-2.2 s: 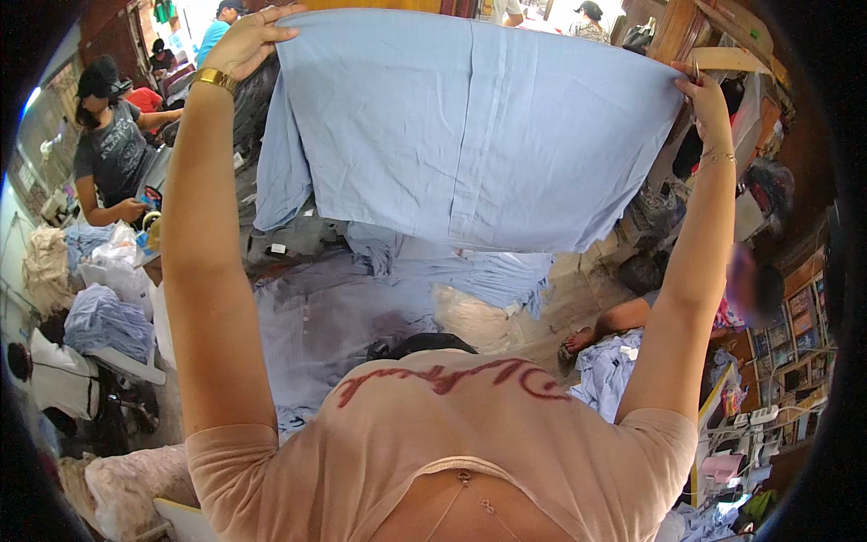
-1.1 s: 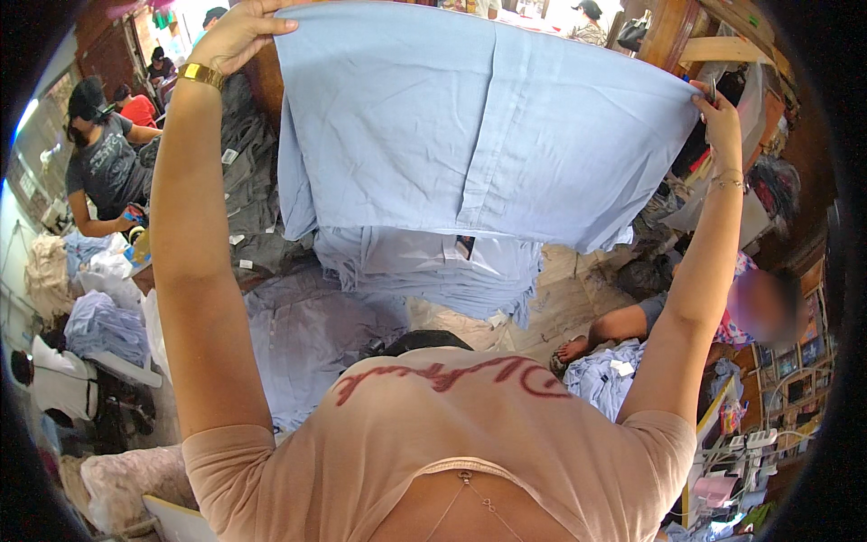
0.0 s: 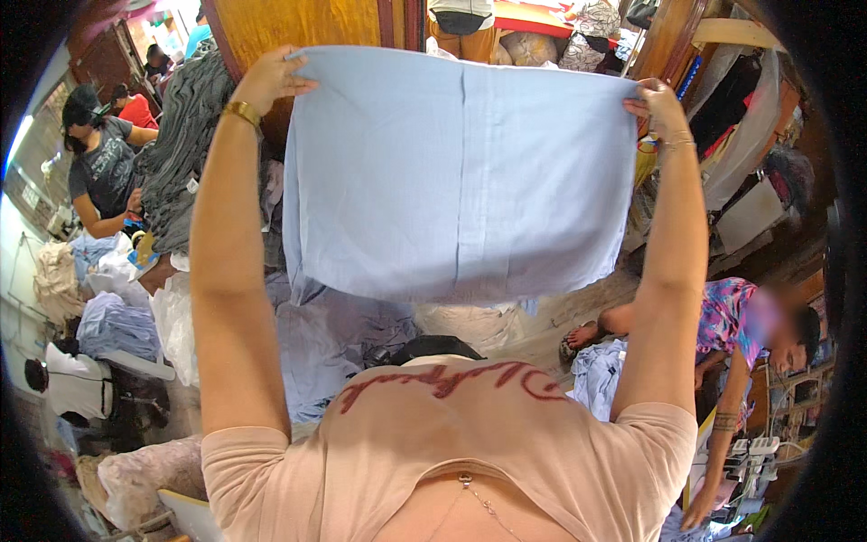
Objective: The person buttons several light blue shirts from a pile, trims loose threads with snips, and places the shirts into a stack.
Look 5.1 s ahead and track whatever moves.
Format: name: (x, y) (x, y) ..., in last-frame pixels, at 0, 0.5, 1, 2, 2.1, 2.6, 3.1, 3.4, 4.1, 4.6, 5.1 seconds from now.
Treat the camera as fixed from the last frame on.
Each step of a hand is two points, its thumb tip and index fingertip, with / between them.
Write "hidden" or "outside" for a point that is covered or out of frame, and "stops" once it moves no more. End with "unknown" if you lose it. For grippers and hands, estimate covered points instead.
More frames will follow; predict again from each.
light blue button shirt: (467, 179) (446, 118) (441, 180) (316, 267) stops
light blue button shirt: (332, 339) (332, 339) (332, 339) (296, 348) (290, 349) (279, 352) (172, 308) (189, 313) (209, 282) (269, 351) (271, 354)
small thread snips: (643, 92) (602, 141) (559, 248) (398, 375) (390, 378) (393, 397) (319, 309) (331, 273) (347, 191) (397, 395) (407, 374)
left hand: (302, 50)/(303, 49) (315, 136)/(312, 125) (349, 262)/(354, 253) (222, 384)/(217, 382) (222, 384)/(220, 383) (212, 376)/(226, 377) (66, 293)/(73, 281) (72, 295)/(78, 284) (79, 261)/(88, 256) (191, 404)/(197, 403) (218, 389)/(215, 382)
right hand: (641, 85)/(636, 84) (594, 142)/(590, 139) (554, 250)/(551, 247) (386, 354)/(385, 356) (376, 356)/(377, 358) (380, 363)/(385, 371) (302, 268)/(314, 265) (304, 196)/(307, 195) (316, 148)/(329, 135) (386, 366)/(391, 359) (398, 378)/(407, 368)

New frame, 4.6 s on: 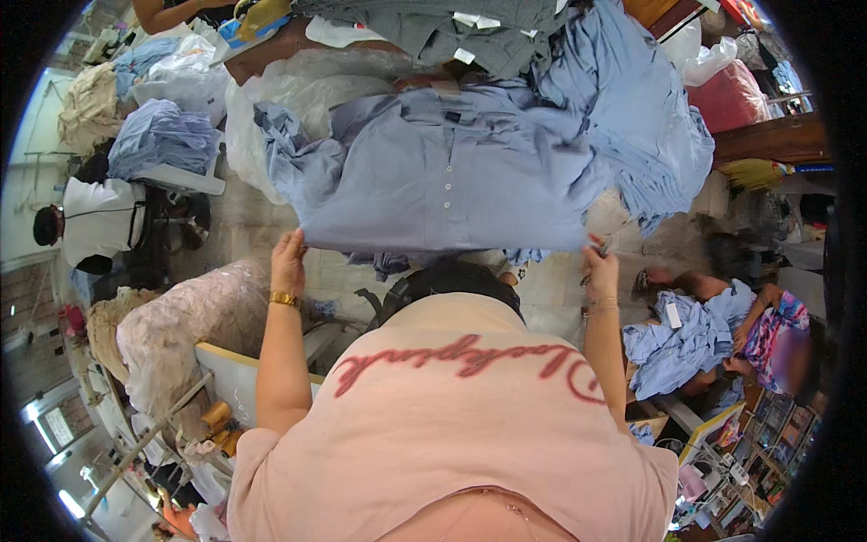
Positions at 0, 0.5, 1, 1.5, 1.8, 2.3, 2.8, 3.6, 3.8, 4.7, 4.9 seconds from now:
small thread snips: (588, 275) (573, 250) (504, 204) (466, 174) (464, 171) (488, 198) (473, 200) (478, 204) (486, 217) (476, 224) (489, 231)
left hand: (295, 232)/(301, 230) (350, 213)/(347, 202) (456, 166)/(454, 161) (456, 163)/(453, 158) (458, 164)/(455, 159) (447, 197)/(455, 188) (441, 196)/(437, 193) (442, 204)/(443, 198) (446, 206)/(453, 199) (389, 213)/(388, 210) (351, 240)/(344, 233)
right hand: (591, 241)/(592, 234) (563, 251)/(573, 244) (496, 210)/(503, 199) (465, 182)/(476, 178) (461, 181)/(472, 177) (485, 204)/(494, 198) (472, 209)/(481, 202) (479, 207)/(490, 205) (483, 221)/(494, 218) (478, 229)/(485, 225) (487, 233)/(490, 228)

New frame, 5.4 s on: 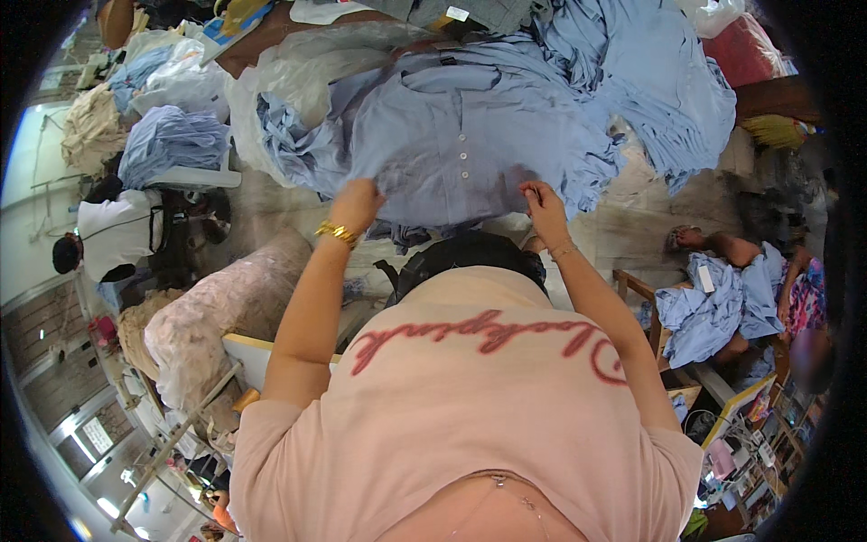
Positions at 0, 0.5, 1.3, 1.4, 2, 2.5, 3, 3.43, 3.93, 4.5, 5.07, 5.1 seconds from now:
small thread snips: (534, 194) (486, 215) (468, 169) (467, 168) (497, 165) (497, 167) (488, 160) (484, 151) stops
left hand: (385, 195)/(378, 194) (442, 165)/(446, 149) (447, 165)/(455, 138) (448, 166)/(455, 139) (446, 167)/(438, 144) (459, 168)/(443, 174) (457, 167)/(449, 172) (462, 166)/(456, 171) stops
right hand: (525, 191)/(521, 187) (492, 224)/(480, 210) (474, 176)/(466, 159) (474, 175)/(465, 159) (486, 165)/(479, 158) (480, 170)/(477, 167) (472, 165)/(471, 167) (464, 161)/(469, 164) stops

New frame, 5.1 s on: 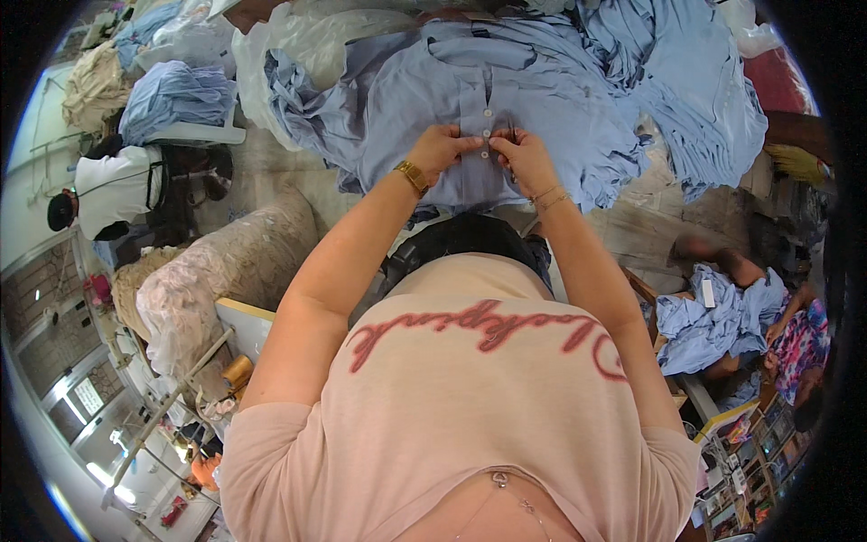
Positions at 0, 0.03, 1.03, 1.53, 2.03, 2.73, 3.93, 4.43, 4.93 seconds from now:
small thread snips: (512, 135) (512, 135) (525, 145) (511, 136) (505, 130) (509, 130) (535, 157) (522, 196) (580, 219)
left hand: (482, 141)/(477, 145) (482, 141)/(477, 145) (479, 144)/(474, 150) (480, 145)/(476, 150) (480, 139)/(477, 145) (480, 140)/(478, 146) (458, 136)/(461, 140) (416, 201)/(415, 198) (375, 183)/(367, 182)
right hand: (493, 139)/(495, 142) (492, 139)/(494, 143) (503, 149)/(501, 147) (487, 143)/(494, 143) (488, 139)/(494, 137) (492, 141)/(497, 135) (518, 164)/(519, 155) (523, 197)/(520, 184) (583, 190)/(582, 190)

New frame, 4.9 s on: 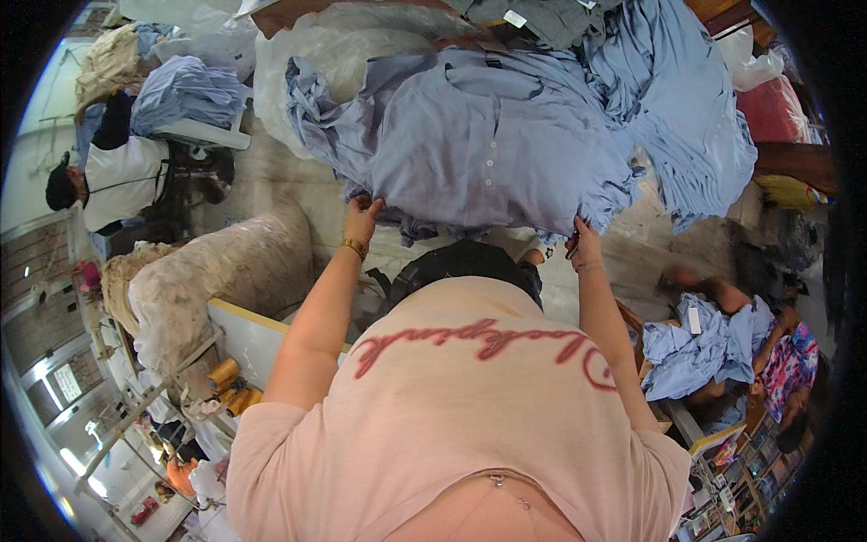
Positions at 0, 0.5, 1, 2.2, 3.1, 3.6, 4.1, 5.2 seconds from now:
light blue button shirt: (488, 152) (493, 150) (588, 13) (780, 258) hidden (701, 115) (715, 110) (681, 101)
small thread snips: (573, 245) (612, 251) (802, 192) (804, 367) hidden hidden hidden hidden
left hand: (380, 198)/(372, 197) (338, 182)/(339, 190) outside (700, 30)/(697, 2) unknown
right hand: (576, 218)/(576, 218) (623, 224)/(620, 228) unknown

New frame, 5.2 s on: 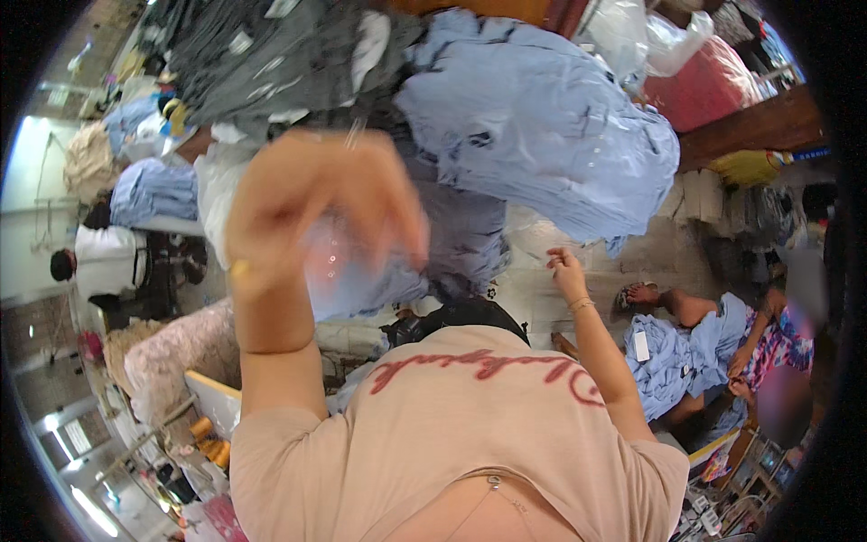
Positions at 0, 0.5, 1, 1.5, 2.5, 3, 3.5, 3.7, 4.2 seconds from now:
light blue button shirt: (373, 278) (257, 299) (210, 329) (224, 326) (229, 200) (281, 202) (230, 259) (302, 255) (321, 249)
small thread snips: hidden hidden (485, 279) (494, 296) (594, 211) (548, 109) (474, 297) (451, 327) (460, 297)
left hand: (359, 239)/(392, 218) (151, 518)/(161, 522) (271, 262)/(272, 266) (263, 270)/(272, 271) (80, 203)/(78, 184) (109, 156)/(117, 142) (157, 265)/(151, 251) (230, 290)/(226, 278) (266, 284)/(268, 275)
right hand: (553, 258)/(549, 252) (436, 269)/(439, 273) (474, 269)/(474, 278) (472, 300)/(483, 301) (558, 90)/(577, 93) (544, 35)/(545, 20) (475, 276)/(485, 256) (446, 304)/(454, 295) (448, 300)/(458, 291)

